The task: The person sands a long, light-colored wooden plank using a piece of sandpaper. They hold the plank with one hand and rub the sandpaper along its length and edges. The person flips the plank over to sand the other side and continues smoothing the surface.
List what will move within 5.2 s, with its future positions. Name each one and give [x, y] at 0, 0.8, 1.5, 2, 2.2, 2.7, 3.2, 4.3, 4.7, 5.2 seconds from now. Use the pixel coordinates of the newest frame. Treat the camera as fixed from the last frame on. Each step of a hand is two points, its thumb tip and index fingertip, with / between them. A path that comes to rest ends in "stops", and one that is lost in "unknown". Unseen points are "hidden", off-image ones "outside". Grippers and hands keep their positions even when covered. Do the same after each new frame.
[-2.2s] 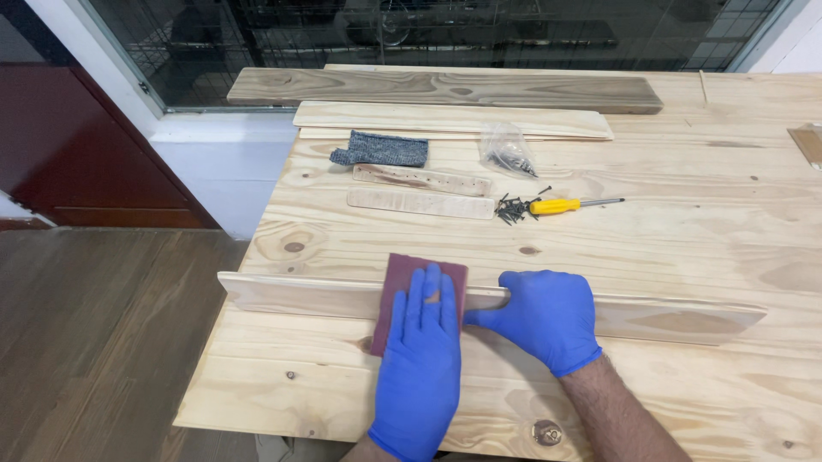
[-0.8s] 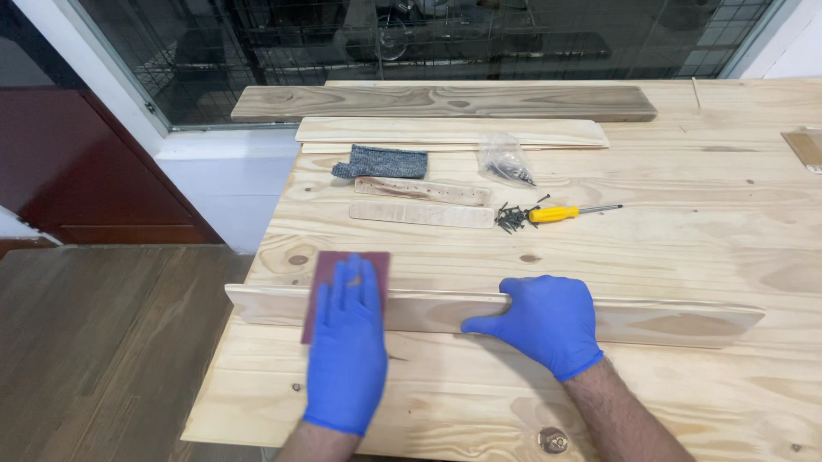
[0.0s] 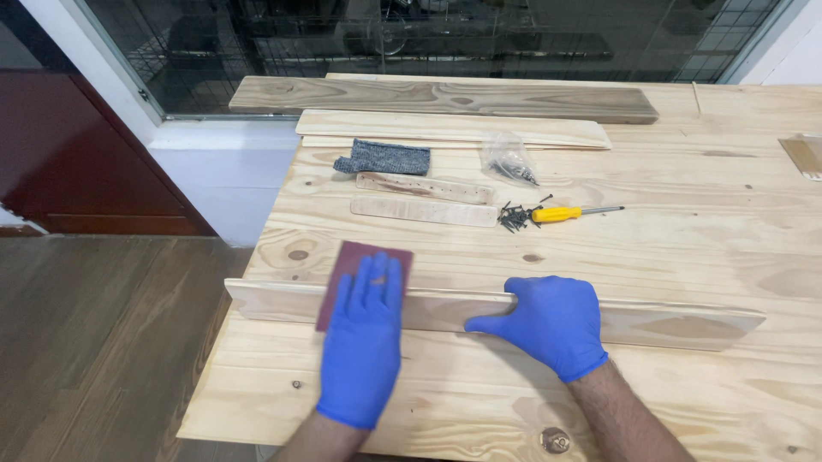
maroon sandpaper sheet: [365, 289] [379, 308] [260, 288] [263, 294] [292, 309] [290, 299] [338, 286] [433, 314] [444, 323] [440, 313]
left hand: [382, 317]/[393, 260] [396, 339]/[407, 280] [279, 315]/[282, 252] [275, 328]/[285, 260] [297, 343]/[317, 276] [299, 330]/[317, 266] [373, 339]/[371, 258] [455, 346]/[467, 290] [465, 349]/[474, 298] [464, 345]/[474, 291]
right hand: [470, 328]/[521, 314] [469, 328]/[521, 315] [470, 327]/[521, 314] [469, 326]/[519, 313] [470, 327]/[518, 311] [469, 327]/[520, 315] [468, 328]/[522, 315] [476, 322]/[519, 319] [488, 317]/[515, 315] [483, 314]/[514, 316]

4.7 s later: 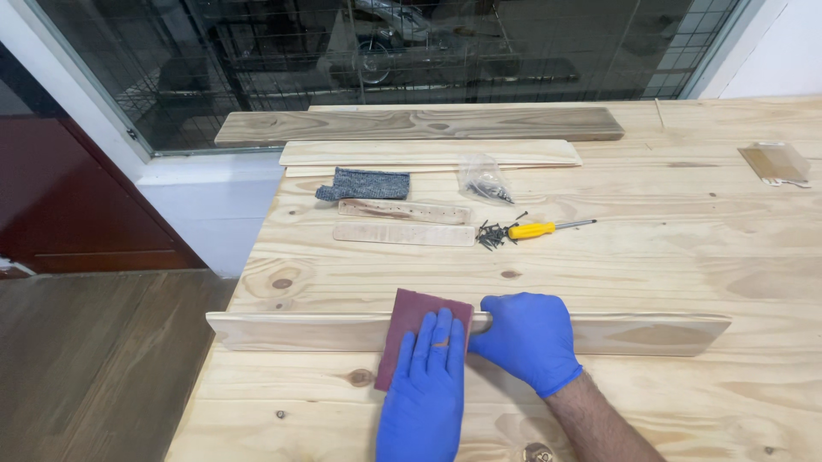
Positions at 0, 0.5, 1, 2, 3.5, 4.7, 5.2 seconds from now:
maroon sandpaper sheet: [425, 343] [421, 333] [415, 320] [317, 318] [445, 296] [499, 320] [493, 299]
left hand: [448, 368]/[453, 317] [446, 363]/[452, 310] [439, 351]/[445, 298] [361, 369]/[349, 292] [390, 330]/[437, 284] [454, 348]/[405, 330] [456, 342]/[409, 323]
right hand: [470, 335]/[496, 331] [465, 332]/[496, 333] [462, 335]/[496, 333] [448, 349]/[501, 337] [443, 345]/[486, 324] [520, 361]/[471, 304] [480, 340]/[459, 277]

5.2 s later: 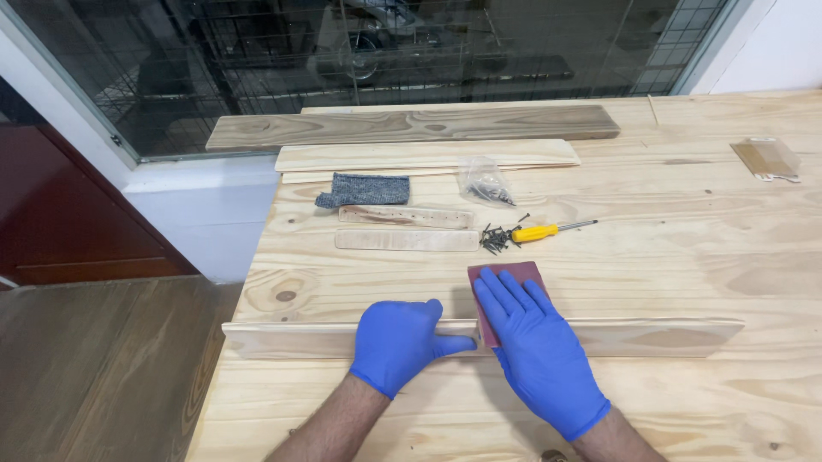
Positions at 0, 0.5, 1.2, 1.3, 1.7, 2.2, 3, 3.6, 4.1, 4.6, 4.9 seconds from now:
long light wooden plank: [482, 339] [445, 325] [445, 314] [447, 314] [446, 317] [444, 316] [445, 320] stops
maroon sandpaper sheet: [511, 304] [482, 309] [475, 298] [480, 287] [485, 302] [493, 294] [518, 300] [557, 285] [588, 295] [622, 290] [622, 317]
left hand: [472, 347]/[424, 330] [435, 334]/[389, 325] [434, 329]/[387, 310] [435, 328]/[387, 309] [436, 331]/[387, 316] [440, 330]/[392, 314] [440, 335]/[392, 320] [440, 335]/[394, 325] [435, 342]/[393, 324] stops
right hand: [499, 344]/[476, 283] [478, 343]/[452, 283] [483, 333]/[450, 286] [480, 320]/[450, 270] [477, 327]/[448, 271] [478, 325]/[458, 266] [511, 339]/[490, 278] [548, 325]/[529, 265] [595, 341]/[562, 277] [636, 329]/[601, 273] [641, 354]/[601, 294]

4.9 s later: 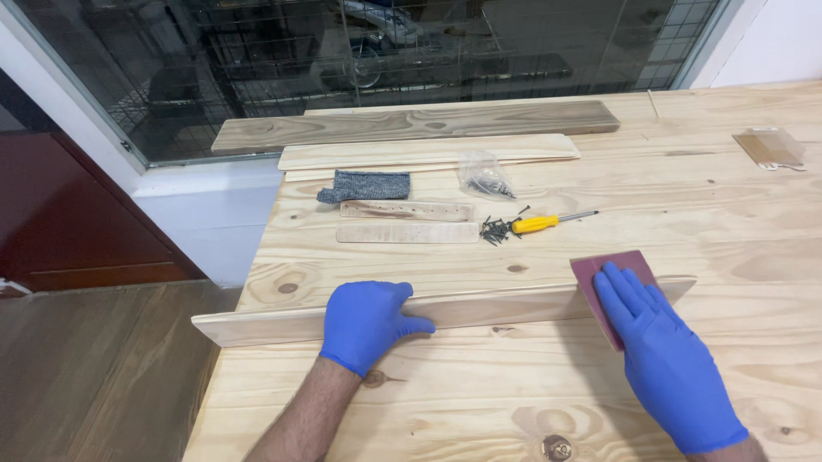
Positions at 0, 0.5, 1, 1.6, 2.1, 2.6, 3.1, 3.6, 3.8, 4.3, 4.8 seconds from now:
maroon sandpaper sheet: [623, 299] [638, 287] [658, 291] [632, 274] [584, 287] [490, 306] [457, 305] [455, 292] [450, 308] [450, 311] [470, 296]
left hand: [432, 330]/[394, 314] [432, 329]/[392, 317] [432, 326]/[393, 314] [434, 325]/[394, 311] [434, 326]/[391, 311] [434, 326]/[390, 312] [416, 315]/[397, 309] [402, 310]/[398, 307] [402, 305]/[395, 308] [404, 307]/[395, 307] [422, 320]/[394, 310]
right hand: [643, 337]/[601, 276] [660, 327]/[621, 266] [669, 328]/[643, 265] [624, 303]/[594, 247] [576, 315]/[545, 258] [478, 328]/[454, 277] [439, 327]/[421, 279] [437, 311]/[419, 265] [431, 328]/[416, 278] [431, 329]/[416, 282] [459, 320]/[437, 274]

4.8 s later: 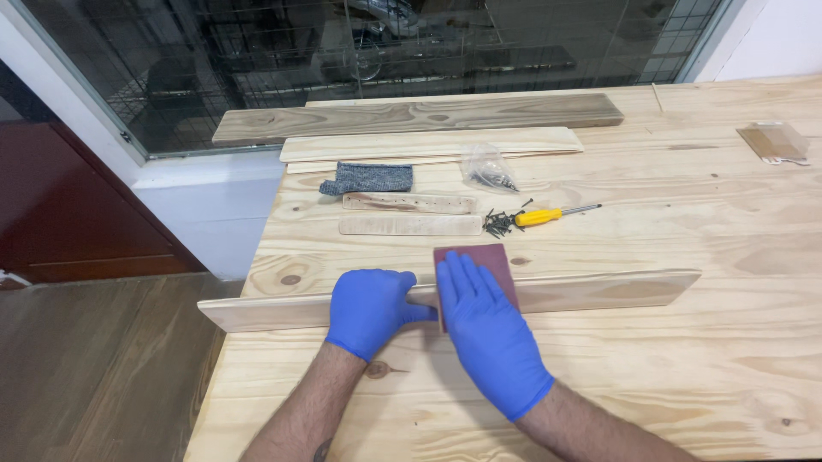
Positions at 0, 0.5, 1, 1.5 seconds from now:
maroon sandpaper sheet: [475, 287] [511, 282] [560, 297] [608, 290]
right hand: [464, 311]/[443, 265] [502, 313]/[477, 264] [561, 332]/[529, 274] [607, 328]/[580, 268]

